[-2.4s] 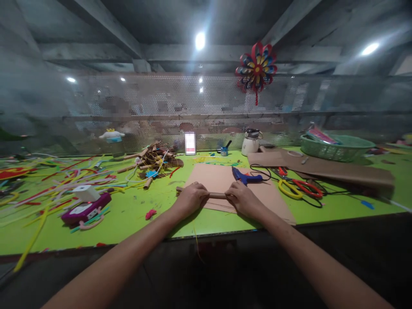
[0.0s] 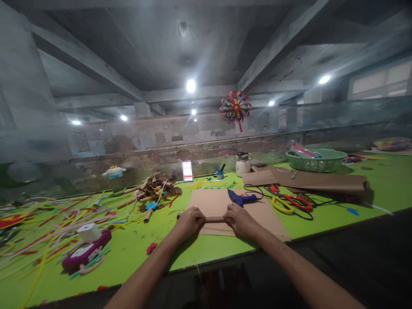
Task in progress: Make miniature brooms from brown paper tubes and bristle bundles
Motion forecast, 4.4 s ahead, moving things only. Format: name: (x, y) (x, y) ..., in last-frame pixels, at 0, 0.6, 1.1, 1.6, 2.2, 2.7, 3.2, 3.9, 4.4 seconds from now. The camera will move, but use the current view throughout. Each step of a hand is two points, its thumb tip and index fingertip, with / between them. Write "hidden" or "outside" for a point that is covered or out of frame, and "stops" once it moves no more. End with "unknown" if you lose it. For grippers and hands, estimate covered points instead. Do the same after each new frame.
left hand: (203, 220)/(205, 223) (210, 217)/(208, 220) (211, 219)/(211, 221) (210, 220)/(211, 223) stops

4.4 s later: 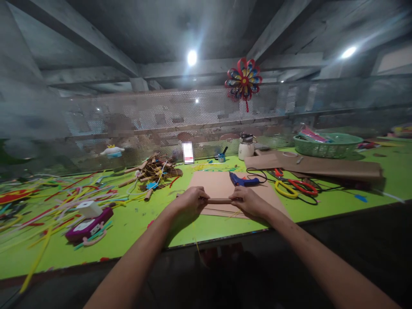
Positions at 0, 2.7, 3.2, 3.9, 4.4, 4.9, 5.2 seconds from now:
miniature broom with brown paper handle: (212, 201) (211, 199) (207, 189) (221, 178) (207, 177) (203, 196) (210, 199)
right hand: (233, 202)/(230, 203) (226, 203)/(229, 205) (228, 198)/(229, 200) (229, 190)/(228, 194) (221, 198)/(217, 196) (223, 208)/(223, 214) (220, 219)/(218, 221)

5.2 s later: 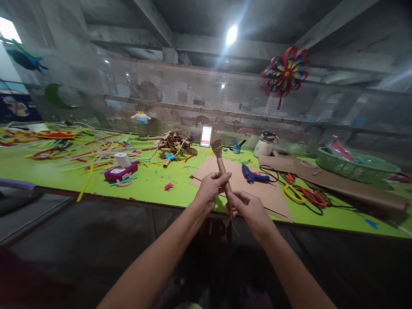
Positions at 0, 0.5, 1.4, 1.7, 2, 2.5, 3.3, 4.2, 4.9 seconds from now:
miniature broom with brown paper handle: (224, 178) (231, 192) (235, 201) (235, 205) (233, 208) (227, 195) (235, 201) (235, 221) (218, 208)
left hand: (231, 174)/(225, 180) (235, 191)/(238, 188) (236, 198)/(236, 198) (237, 199)/(238, 199) (236, 199)/(239, 199) (233, 196)/(235, 193) (241, 209)/(244, 210) (235, 237)/(237, 242) (214, 220)/(220, 212)
right hand: (230, 195)/(226, 197) (233, 219)/(225, 221) (242, 232)/(230, 235) (241, 237)/(229, 243) (241, 240)/(228, 247) (252, 248)/(253, 240) (237, 159)/(237, 165) (259, 156)/(258, 156) (266, 158)/(259, 154)

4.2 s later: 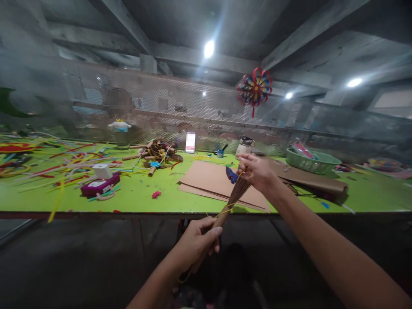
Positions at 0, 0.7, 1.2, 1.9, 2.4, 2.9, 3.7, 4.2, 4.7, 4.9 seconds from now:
miniature broom with brown paper handle: (223, 216) (207, 209) (192, 206) (183, 195) (212, 218) (220, 227) (210, 218) (199, 181) (189, 171) (200, 168)
left hand: (224, 230)/(226, 235) (205, 220)/(210, 211) (195, 211)/(200, 214) (188, 204)/(191, 206) (205, 234)/(210, 231) (213, 248)/(215, 255) (204, 238)/(210, 231) (200, 206)/(201, 199) (195, 179)/(196, 176) (205, 180)/(204, 171)
right hand: (239, 158)/(238, 158) (244, 159)/(239, 156) (270, 129)/(256, 123) (295, 217)/(293, 215) (254, 172)/(241, 173) (255, 171)/(250, 181) (257, 149)/(262, 154) unknown

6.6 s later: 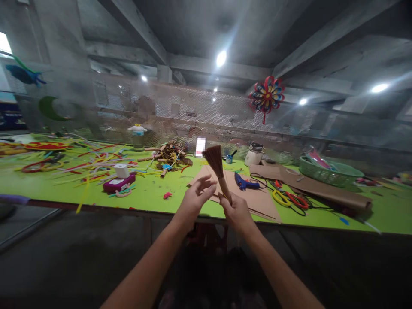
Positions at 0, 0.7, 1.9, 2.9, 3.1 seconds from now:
miniature broom with brown paper handle: (223, 183) (208, 190) (214, 186) stops
left hand: (216, 190)/(214, 180) (210, 183)/(210, 181) (212, 186)/(216, 182) (217, 187)/(215, 189) (217, 186)/(215, 189)
right hand: (221, 196)/(221, 206) (216, 213)/(222, 222) (232, 194)/(238, 196) (260, 193)/(265, 197) (264, 195)/(268, 200)

